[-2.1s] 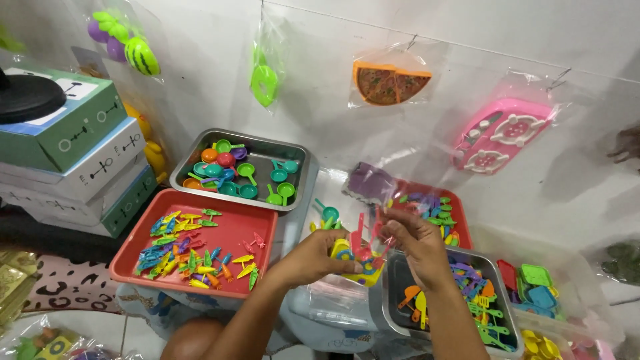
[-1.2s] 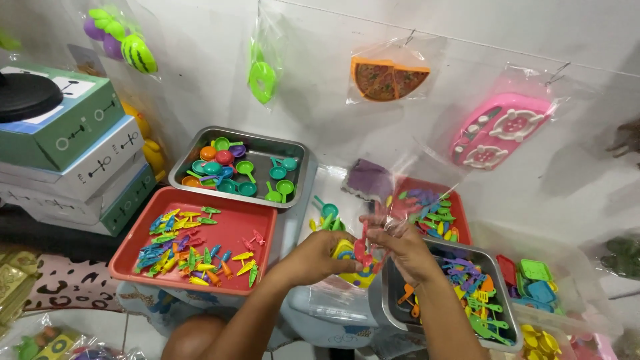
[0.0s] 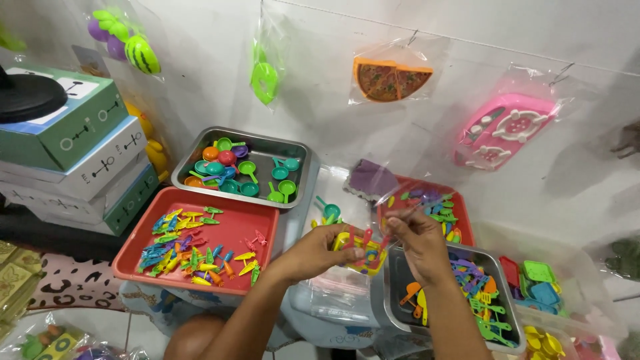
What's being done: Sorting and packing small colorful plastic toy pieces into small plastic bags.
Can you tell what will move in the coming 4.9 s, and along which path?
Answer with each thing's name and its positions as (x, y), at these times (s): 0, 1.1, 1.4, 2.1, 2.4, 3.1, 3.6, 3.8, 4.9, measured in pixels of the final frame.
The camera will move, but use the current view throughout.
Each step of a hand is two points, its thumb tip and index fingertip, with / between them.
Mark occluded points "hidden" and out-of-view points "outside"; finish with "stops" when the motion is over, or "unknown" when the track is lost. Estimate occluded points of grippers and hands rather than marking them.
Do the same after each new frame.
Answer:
clear plastic bag with yellow toy stove and red utensils: (375, 235) (334, 238) (325, 268) (313, 254) (307, 250) (305, 250) (308, 251) (307, 248) (345, 276)
green toy pan: (331, 221) (331, 221) (331, 221) (331, 221) (331, 221) (331, 221) (331, 221) (342, 228) (422, 212)
left hand: (365, 254)/(370, 238) (334, 258)/(340, 225) (313, 230)/(322, 224) (310, 215)/(318, 207) (305, 212)/(313, 204) (304, 213)/(314, 203) (312, 206)/(321, 192) (322, 209)/(331, 199) (360, 230)/(364, 223)
right hand: (390, 220)/(386, 214) (345, 255)/(342, 255) (327, 276)/(325, 270) (335, 229)/(334, 204) (329, 227)/(329, 217) (345, 209)/(345, 196) (342, 236)/(342, 226) (356, 231)/(354, 219) (428, 212)/(429, 198)

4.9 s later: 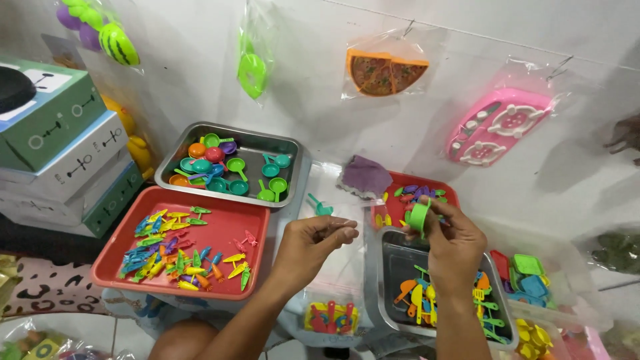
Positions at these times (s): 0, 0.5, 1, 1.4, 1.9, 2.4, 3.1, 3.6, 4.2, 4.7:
clear plastic bag with yellow toy stove and red utensils: (338, 280) (338, 285) (340, 286) (337, 290) (335, 288) (337, 288) (342, 280) (345, 271) (362, 242) (366, 253)
green toy pan: (418, 215) (406, 220) (395, 227) (382, 233) (378, 229) (367, 237) (354, 243) (346, 233) (366, 218) (366, 234)
left hand: (353, 231)/(356, 224) (361, 238)/(368, 228) (369, 251)/(374, 234) (371, 253)/(374, 235) (369, 254)/(371, 234) (370, 255)/(375, 237) (365, 246)/(371, 227) (357, 238)/(362, 215) (364, 257)/(368, 247) (366, 264)/(372, 251)
right hand: (422, 211)/(424, 197) (418, 214)/(419, 207) (404, 220)/(405, 211) (387, 228)/(392, 219) (383, 225)/(387, 219) (372, 236)/(374, 231) (382, 237)/(389, 198) (366, 243)/(365, 229) (388, 233)/(388, 205) (398, 222)/(396, 216)

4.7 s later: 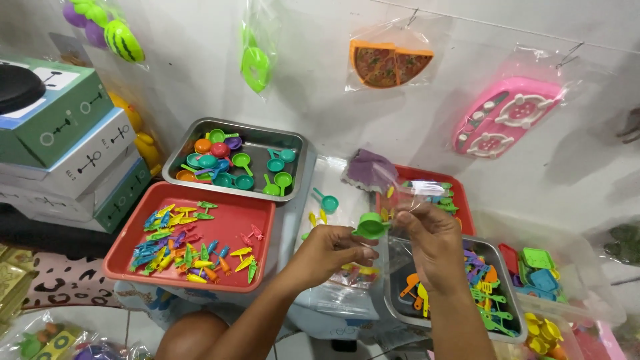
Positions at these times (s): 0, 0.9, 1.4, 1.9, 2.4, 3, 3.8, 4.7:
clear plastic bag with yellow toy stove and red utensils: (370, 245) (380, 249) (373, 245) (351, 231) (221, 180) (296, 220) (362, 275) (355, 276)
green toy pan: (370, 226) (381, 228) (360, 240) (329, 233) (197, 187) (279, 207) (344, 285) (343, 285)
teal toy pan: (329, 203) (329, 203) (329, 203) (329, 203) (329, 203) (337, 201) (407, 238) (396, 214)
left hand: (371, 256)/(377, 244) (382, 272)/(385, 257) (378, 272)/(377, 250) (352, 233)/(356, 223) (227, 177)/(226, 167) (302, 209)/(306, 196) (372, 273)/(380, 259) (381, 243)/(389, 236)
right hand: (402, 215)/(400, 208) (409, 207)/(403, 199) (391, 214)/(386, 214) (371, 221)/(371, 195) (344, 221)/(342, 210) (342, 199)/(341, 194) (411, 233)/(408, 225) (405, 208)/(410, 199)

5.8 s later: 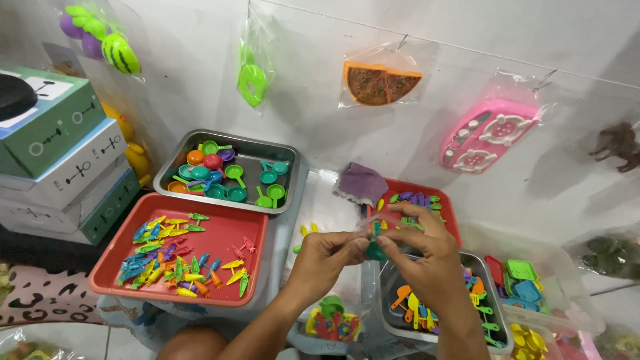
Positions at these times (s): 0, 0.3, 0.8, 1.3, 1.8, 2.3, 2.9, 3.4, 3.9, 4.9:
clear plastic bag with yellow toy stove and red utensils: (345, 290) (344, 288) (338, 279) (348, 257) (247, 197) (269, 203) (324, 219) (347, 263) (348, 263) (350, 270)
green toy pan: (331, 305) (330, 303) (322, 297) (274, 250) (230, 208) (253, 219) (309, 233) (335, 277) (332, 271) hidden
teal toy pan: (376, 248) (372, 253) (345, 300) (353, 268) (259, 196) (281, 214) (336, 229) (359, 281) (354, 277) (352, 283)
pair of green toy vegetables: (298, 248) (298, 248) (298, 248) (298, 248) (298, 248) (298, 248) (393, 232) (394, 229) (388, 232) (391, 226)
left hand: (366, 243)/(374, 231) (363, 237)/(371, 229) (353, 223)/(360, 213) (351, 250)/(354, 221) (224, 178)/(233, 170) (257, 194)/(269, 179) (314, 211)/(324, 204) (350, 259)/(361, 262) (353, 242)/(356, 217) (367, 243)/(376, 237)
right hand: (381, 237)/(377, 235) (372, 248)/(371, 240) (355, 269)/(358, 236) (362, 243)/(356, 239) (327, 256)/(320, 241) (306, 257)/(309, 249) (403, 237)/(403, 219) (402, 233)/(403, 222) (398, 229)/(393, 219) (407, 226)/(407, 222)

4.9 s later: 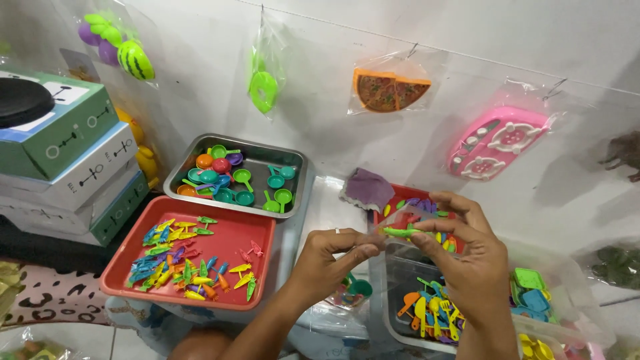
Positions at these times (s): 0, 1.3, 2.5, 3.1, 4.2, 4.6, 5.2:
clear plastic bag with yellow toy stove and red utensils: (358, 275) (360, 274) (346, 264) (344, 273) (354, 235) (266, 185) (254, 194)
green toy pan: hidden hidden hidden (334, 271) (334, 236) (249, 190) (233, 196)
teal toy pan: (360, 288) (358, 291) (357, 277) (360, 278) (303, 206) (279, 177) (259, 178)
pair of green toy vegetables: (400, 232) (392, 245) (338, 270) (346, 259) (355, 250) (279, 182) (266, 191)
left hand: (376, 248)/(384, 243) (386, 262)/(388, 243) (357, 225)/(360, 215) (349, 240)/(358, 232) (346, 247)/(346, 226) (263, 191)/(255, 171) (246, 198)/(244, 175)
right hand: (416, 232)/(416, 228) (407, 239)/(402, 241) (366, 247)/(367, 231) (367, 239)/(365, 231) (375, 236)/(372, 219) (357, 238)/(358, 228) (319, 237)/(318, 228)

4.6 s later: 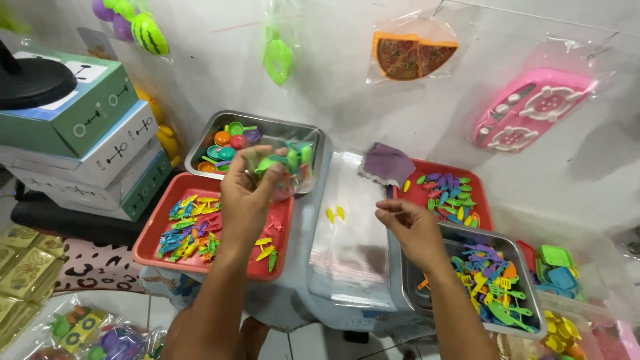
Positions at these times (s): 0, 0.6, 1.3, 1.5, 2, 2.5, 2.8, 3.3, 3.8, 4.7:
clear plastic bag with yellow toy stove and red utensils: (285, 160) (273, 169) (376, 231) (387, 236) (384, 236) (384, 238) (383, 238) (383, 242) (366, 237) (362, 231)
green toy pan: (268, 165) (252, 171) hidden hidden hidden hidden hidden hidden hidden hidden
teal toy pan: (298, 152) (277, 153) hidden hidden hidden hidden hidden hidden hidden hidden
pair of green toy vegetables: (298, 157) (284, 166) (389, 236) (395, 246) (390, 250) (385, 254) (382, 253) (387, 257) (367, 249) (362, 241)
pair of yellow toy corn cobs: (335, 214) (335, 214) (490, 152) (467, 145) (433, 166) (413, 188) (438, 152) (411, 182) (407, 177) (385, 201)
left hand: (282, 166)/(274, 146) (266, 173)/(262, 150) (370, 235)/(384, 213) (377, 246)/(396, 223) (370, 250)/(390, 231) (367, 250)/(385, 234) (365, 250)/(384, 235) (386, 236)/(395, 213) (384, 212)/(389, 204) (371, 198)/(378, 185)
right hand: (377, 214)/(378, 204) (338, 213)/(336, 205) (493, 171)/(501, 151) (480, 160)/(481, 141) (448, 173)/(442, 164) (428, 192)/(418, 185) (453, 157)/(443, 147) (428, 184)/(421, 180) (422, 178)/(416, 171) (398, 202)/(395, 187)

